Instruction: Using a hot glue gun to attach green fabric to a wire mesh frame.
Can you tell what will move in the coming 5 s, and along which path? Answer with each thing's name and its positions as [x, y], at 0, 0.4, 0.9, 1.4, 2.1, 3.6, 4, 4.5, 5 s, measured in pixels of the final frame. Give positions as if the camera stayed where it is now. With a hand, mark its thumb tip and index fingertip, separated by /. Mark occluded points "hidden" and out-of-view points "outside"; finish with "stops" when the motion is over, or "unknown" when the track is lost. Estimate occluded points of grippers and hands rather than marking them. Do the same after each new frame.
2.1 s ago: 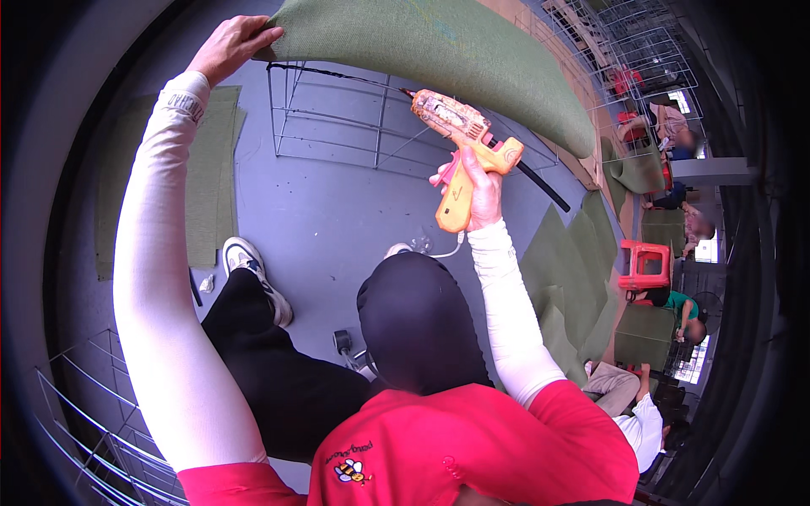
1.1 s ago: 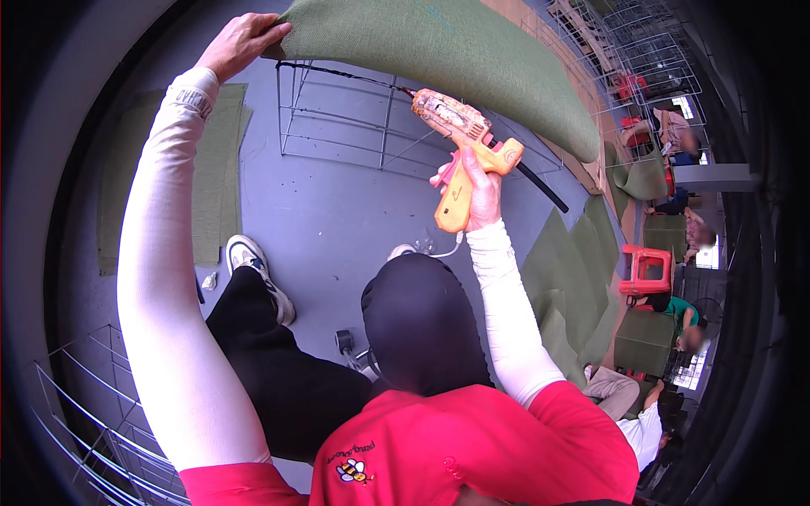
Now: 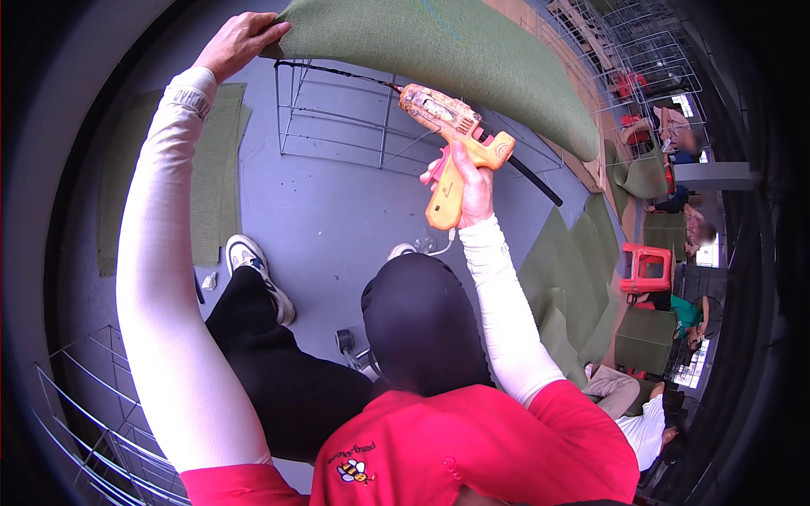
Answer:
orange hot glue gun: [461, 135] [459, 134] [456, 131] [466, 132] [484, 138] [512, 151] [500, 146] [523, 159] [535, 164]
large green fabric sheet: [454, 47] [461, 47] [469, 52] [472, 50] [476, 51] [492, 58] [488, 57] [493, 61] [499, 61]
left hand: [290, 27]/[279, 26] [297, 25]/[281, 28] [305, 29]/[293, 31] [308, 23]/[294, 26] [317, 20]/[300, 23] [340, 20]/[322, 23] [338, 21]/[319, 23] [345, 22]/[329, 22] [355, 19]/[336, 21]

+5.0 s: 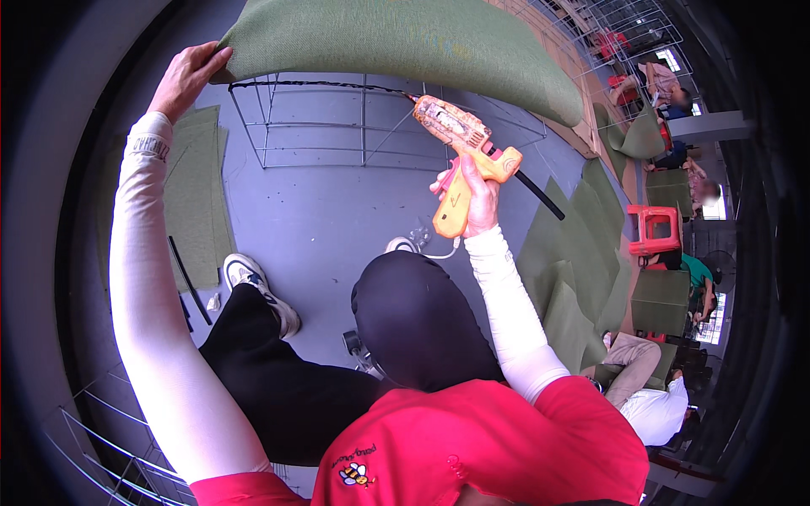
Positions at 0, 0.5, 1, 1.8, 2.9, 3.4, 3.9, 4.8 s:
orange hot glue gun: [470, 147] [478, 148] [481, 147] [485, 147] [485, 150] [489, 151] [492, 149] [549, 183]
large green fabric sheet: [408, 39] [414, 41] [416, 41] [422, 42] [419, 42] [413, 41] [425, 40] [535, 47]
left hand: [233, 50]/[226, 54] [238, 49]/[231, 53] [237, 49]/[230, 55] [246, 47]/[238, 52] [244, 48]/[236, 54] [240, 49]/[232, 54] [246, 43]/[235, 52] [496, 16]/[487, 21]
right hand: [470, 156]/[455, 160] [478, 158]/[464, 161] [480, 157]/[467, 160] [485, 156]/[473, 159] [482, 159]/[471, 164] [490, 158]/[478, 163] [494, 159]/[482, 164] [564, 178]/[548, 175]

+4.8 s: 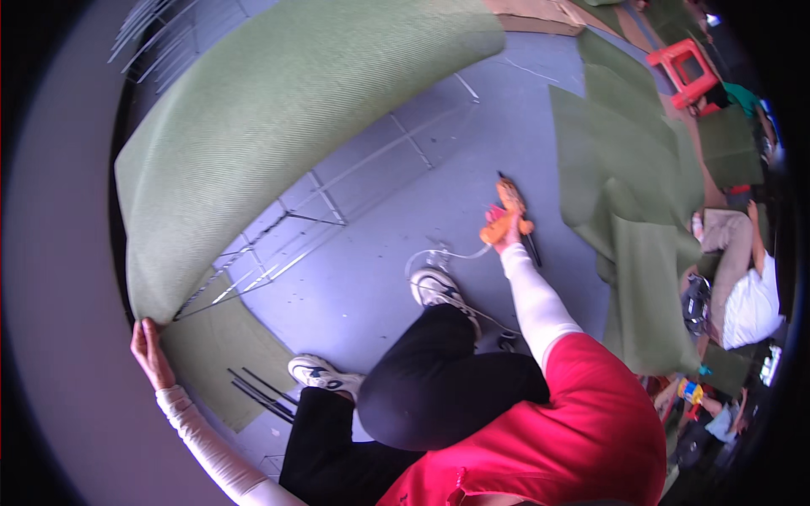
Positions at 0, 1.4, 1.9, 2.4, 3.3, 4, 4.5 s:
orange hot glue gun: [510, 213] [515, 273] stops
large green fabric sheet: [278, 108] [100, 481] hidden outside outside outside outside
left hand: [145, 327]/[153, 326] [125, 494]/[132, 494] outside outside outside stops
right hand: [518, 213]/[498, 213] outside/[164, 503] outside outside outside outside outside

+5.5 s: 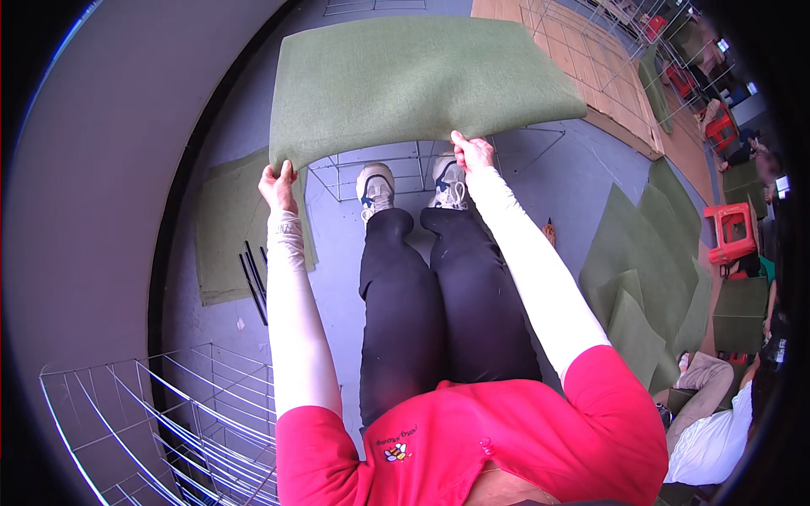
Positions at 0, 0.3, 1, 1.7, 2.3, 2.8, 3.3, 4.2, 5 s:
large green fabric sheet: [415, 83] [394, 76] [378, 76] [380, 63] [371, 53] [359, 53] [326, 55] [320, 47] [356, 42]
left hand: [286, 160]/[284, 160] [281, 149]/[279, 151] [272, 146]/[270, 146] [358, 108]/[359, 113] [348, 101]/[352, 109] [318, 104]/[326, 112] [268, 114]/[274, 120] [258, 111]/[265, 117] [330, 83]/[326, 57]
right hand: [449, 132]/[452, 143] [430, 118]/[434, 127] [385, 120]/[388, 130] [389, 108]/[391, 118] [366, 97]/[372, 113] [356, 99]/[358, 107] [329, 100]/[332, 108] [303, 93]/[309, 99] [329, 83]/[331, 78]

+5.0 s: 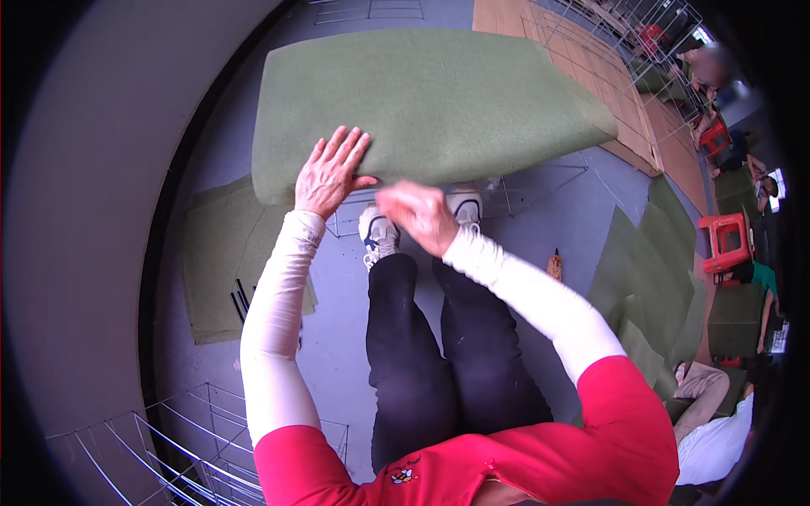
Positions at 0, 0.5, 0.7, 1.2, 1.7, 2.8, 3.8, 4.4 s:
large green fabric sheet: [418, 108] [432, 99] [438, 95] [443, 94] [410, 92] [544, 76] [386, 67] [532, 90]
left hand: [375, 178]/[367, 131] [375, 164]/[370, 124] [379, 161]/[372, 120] [403, 165]/[398, 123] [365, 171]/[360, 133] [313, 61]/[311, 62] [330, 265]/[341, 204] [413, 405]/[455, 326]
right hand: [384, 198]/[384, 183] [393, 164]/[398, 121] [399, 160]/[402, 117] [408, 158]/[406, 121] [370, 180]/[360, 125] [462, 174]/[459, 109] [366, 316]/[359, 217] [427, 97]/[452, 82]

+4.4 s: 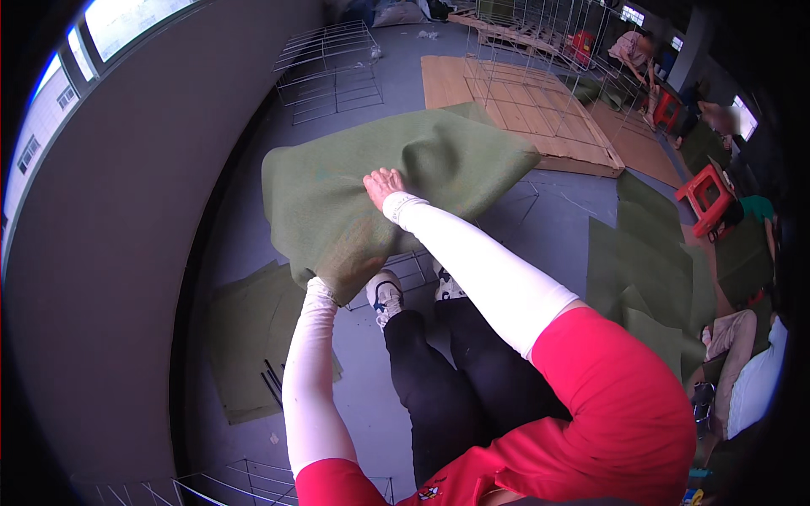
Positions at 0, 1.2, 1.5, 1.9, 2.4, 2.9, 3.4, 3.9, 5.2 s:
large green fabric sheet: [386, 183] [411, 285] [412, 279] [411, 230] [393, 216] [435, 201] [369, 219] [360, 223] [411, 197]
left hand: [380, 267]/[381, 236] [376, 309]/[368, 269] [378, 288]/[370, 252] [388, 247]/[381, 220] [370, 222]/[372, 204] unknown
right hand: [366, 194]/[372, 187] [483, 412]/[476, 394] [518, 390]/[512, 390] [459, 328]/[451, 328] [376, 198]/[372, 188] [445, 254]/[441, 258] [348, 229]/[341, 210] [340, 236]/[334, 220] [395, 214]/[389, 191]

